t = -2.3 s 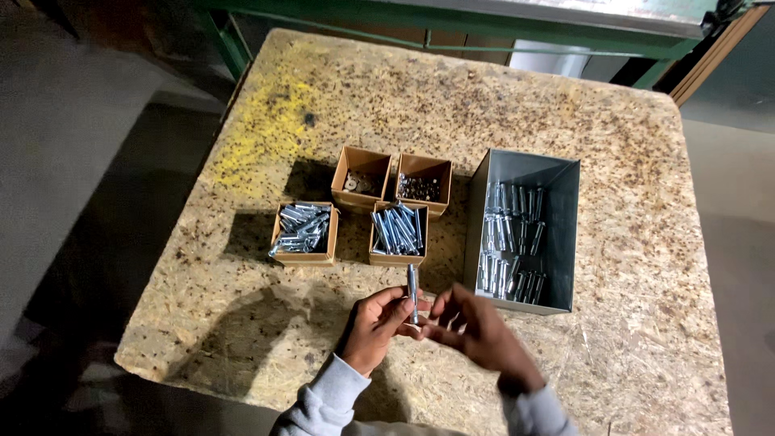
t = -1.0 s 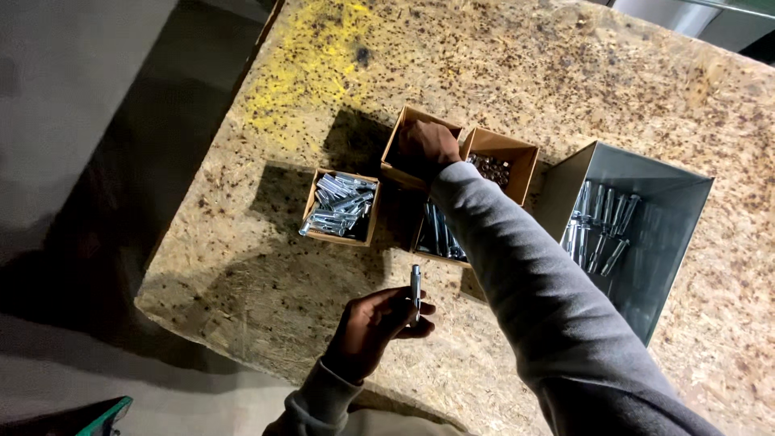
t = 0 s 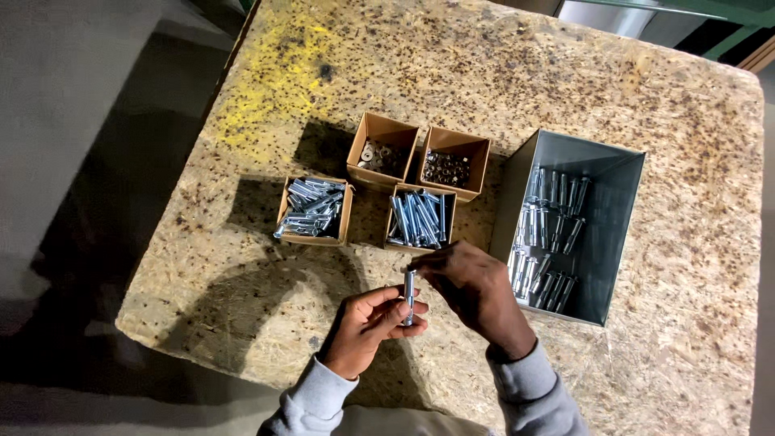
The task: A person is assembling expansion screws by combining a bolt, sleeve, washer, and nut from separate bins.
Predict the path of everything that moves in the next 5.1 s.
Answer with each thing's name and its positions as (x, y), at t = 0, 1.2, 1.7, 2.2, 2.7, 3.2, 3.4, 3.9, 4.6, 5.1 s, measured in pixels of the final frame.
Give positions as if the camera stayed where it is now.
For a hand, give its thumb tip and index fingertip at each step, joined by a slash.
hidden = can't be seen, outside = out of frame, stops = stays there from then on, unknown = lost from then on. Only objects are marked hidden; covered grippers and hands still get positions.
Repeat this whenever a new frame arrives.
steel bolt with sleeve: (409, 297) (404, 296) (424, 324) (427, 341) (426, 334) (421, 323) (425, 327) (430, 327) (429, 335) (429, 338)
small steel washer: (412, 269) (407, 274) (429, 303) (430, 308) (431, 313) (426, 298) (430, 302) (436, 304) hidden hidden
small hex nut: hidden (448, 217) (432, 300) (437, 319) (439, 312) (427, 291) (432, 303) (438, 304) hidden hidden
left hand: (408, 308)/(419, 296) (401, 310)/(414, 299) (421, 339)/(430, 334) (426, 351)/(435, 337) (423, 352)/(433, 341) (420, 341)/(430, 312) (422, 343)/(434, 328) (429, 341)/(439, 325) (419, 354)/(423, 353) (421, 353)/(429, 345)
right hand: (423, 278)/(419, 270) (451, 229)/(446, 222) (439, 307)/(433, 299) (433, 324)/(445, 320) (438, 316)/(428, 306) (427, 324)/(436, 316) (430, 327)/(429, 302) (434, 322)/(435, 304) (442, 329)/(438, 300) (435, 328)/(444, 334)

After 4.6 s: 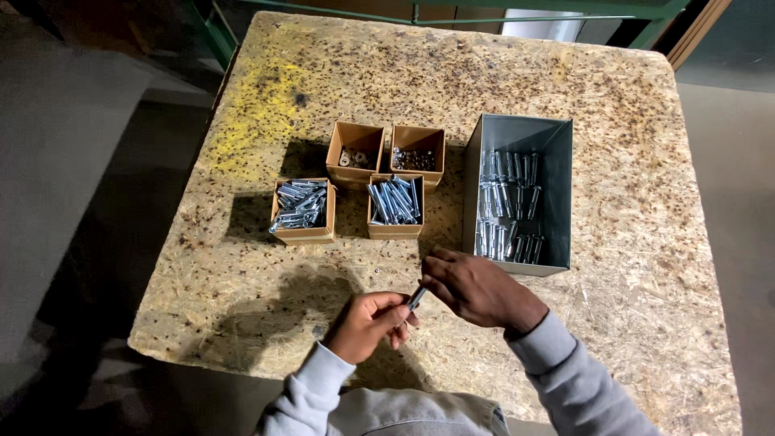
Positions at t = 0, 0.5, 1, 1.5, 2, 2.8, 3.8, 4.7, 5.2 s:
steel bolt with sleeve: (417, 297) (417, 299) (411, 288) (416, 296) (438, 270) hidden hidden hidden hidden
left hand: (409, 314)/(415, 318) (413, 315)/(420, 311) (407, 304)/(411, 307) (414, 313)/(413, 310) (430, 292)/(430, 283) (324, 192)/(327, 185) (380, 188)/(371, 187) (300, 276)/(313, 269) (309, 284)/(318, 271)
right hand: (425, 284)/(421, 268) (418, 282)/(429, 292) (417, 276)/(426, 281) (415, 280)/(442, 285) (431, 280)/(428, 276) (512, 220)/(522, 222) (432, 246)/(439, 253) (327, 201)/(325, 199) (313, 195)/(316, 179)

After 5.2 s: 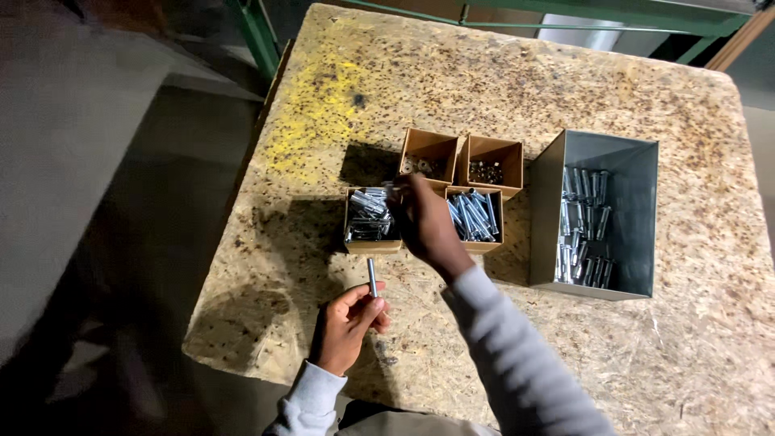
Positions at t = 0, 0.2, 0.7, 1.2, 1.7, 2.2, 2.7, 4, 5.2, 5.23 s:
steel bolt: (373, 280) (389, 282) (408, 285) (424, 257) (408, 251) (403, 253) (423, 263) (434, 267) (452, 280) (452, 281)
steel expansion sleeve: (395, 187) (407, 233) (413, 258) (425, 242) (407, 237) (402, 239) (425, 249) (436, 257) (456, 270) (457, 271)
small steel washer: hidden hidden hidden hidden hidden hidden (436, 208) (435, 243) (462, 255) (464, 257)
left hand: (380, 301)/(385, 285) (393, 304)/(399, 294) (415, 295)/(412, 274) (427, 263)/(435, 256) (410, 257)/(418, 257) (403, 259)/(410, 256) (425, 268)/(432, 271) (435, 273)/(442, 277) (452, 285)/(456, 286) (453, 287)/(457, 287)
right hand: (389, 207)/(393, 190) (409, 237)/(410, 212) (413, 264)/(425, 228) (427, 259)/(440, 215) (412, 168)/(417, 173) (404, 162)/(400, 161) (447, 216)/(446, 203) (464, 163)/(464, 161) (474, 252)/(469, 245) (476, 254)/(470, 247)

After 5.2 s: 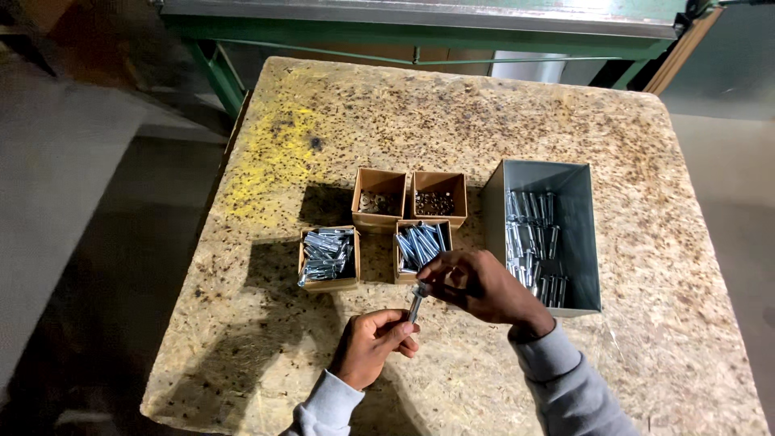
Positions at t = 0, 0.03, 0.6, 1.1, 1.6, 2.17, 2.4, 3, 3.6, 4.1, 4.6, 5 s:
steel bolt: (412, 317) (412, 318) (441, 327) (447, 324) (448, 320) (458, 322) (474, 327) (464, 322) (467, 330) (466, 334) (475, 342) (514, 314)
steel expansion sleeve: (415, 306) (416, 307) (444, 316) (449, 312) (450, 306) (461, 310) (476, 316) (468, 309) (471, 317) (469, 325) (479, 332) (518, 307)
small steel washer: (420, 291) (422, 293) (438, 294) (453, 295) (453, 290) hidden hidden hidden hidden hidden hidden hidden
small hex nut: (421, 285) (423, 287) (443, 291) (460, 294) (460, 290) (474, 294) (488, 300) (478, 294) hidden hidden hidden hidden
left hand: (411, 323)/(418, 322) (412, 324)/(418, 324) (440, 337)/(444, 340) (451, 333)/(453, 336) (452, 330)/(454, 330) (462, 331)/(464, 328) (476, 336)/(477, 340) (467, 331)/(469, 332) (472, 339)/(473, 337) (461, 345)/(463, 348) (472, 353)/(466, 350) (500, 337)/(494, 328)
right hand: (422, 290)/(418, 283) (424, 293)/(419, 285) (452, 309)/(457, 300) (479, 289)/(458, 292) (477, 288)/(465, 293) (475, 298)/(475, 292) (474, 284)/(501, 294) (493, 291)/(462, 262) (488, 301)/(482, 301) (484, 309)/(475, 309) (489, 313)/(497, 326) (503, 319)/(502, 328)

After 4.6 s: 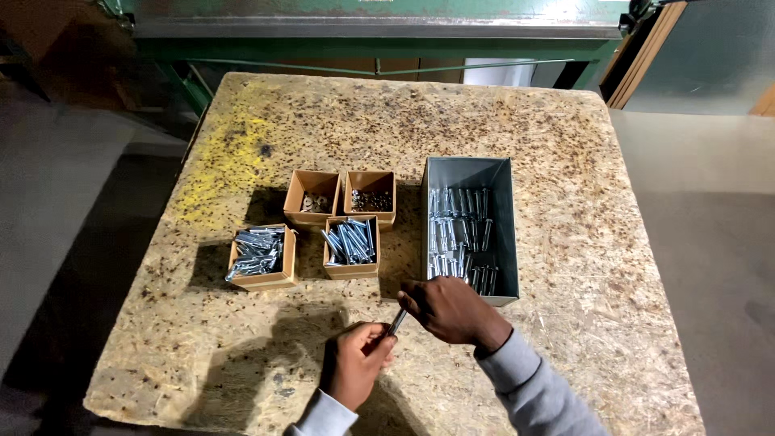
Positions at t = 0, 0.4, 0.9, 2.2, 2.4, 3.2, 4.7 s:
steel bolt: (394, 329) (429, 301) hidden hidden (355, 231) (363, 307) (348, 313)
steel expansion sleeve: (398, 320) (432, 294) hidden hidden hidden (307, 278) (336, 308)
left hand: (394, 341)/(391, 339) (422, 325)/(415, 316) (374, 337)/(370, 322) (262, 285)/(267, 284) (256, 256)/(263, 250) (289, 281)/(303, 279) (327, 305)/(337, 303)
right hand: (399, 299)/(415, 313) (415, 305)/(420, 316) (460, 270)/(475, 275) (332, 236)/(337, 233) (350, 228)/(361, 226) (374, 315)/(363, 305) (355, 322)/(340, 307)

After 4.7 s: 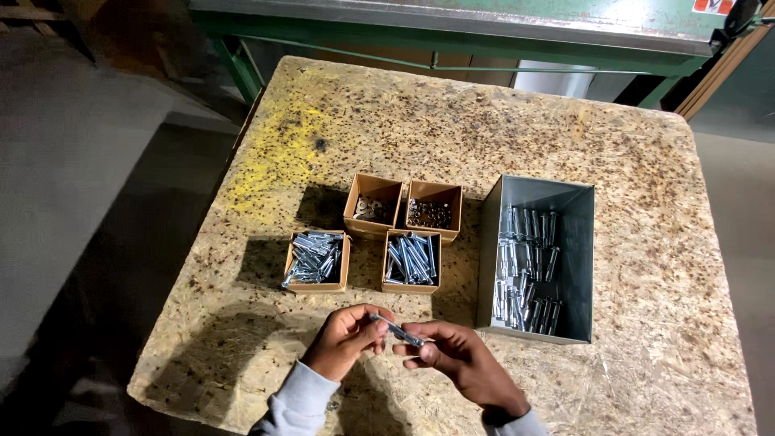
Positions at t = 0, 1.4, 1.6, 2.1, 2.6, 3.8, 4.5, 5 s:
steel bolt: (412, 340) (368, 316) (380, 317) (392, 327) (390, 322) (372, 324) (401, 332) (404, 347)
steel expansion sleeve: (394, 329) (364, 298) (377, 297) (394, 307) (391, 301) (372, 304) (405, 324) (408, 339)
small steel washer: hidden hidden (383, 248) (390, 280) (392, 284) (374, 288) (408, 315) (414, 328)
left hand: (386, 326)/(393, 322) (367, 306)/(379, 303) (381, 307)/(392, 305) (398, 316)/(401, 324) (394, 312)/(405, 310) (376, 314)/(387, 308) (408, 338)/(399, 353) (411, 352)/(399, 372)
right hand: (419, 352)/(403, 333) (378, 202)/(379, 200) (388, 253)/(386, 251) (401, 290)/(392, 280) (419, 271)/(406, 267) (426, 216)/(419, 210) (419, 319)/(411, 310) (420, 329)/(406, 326)

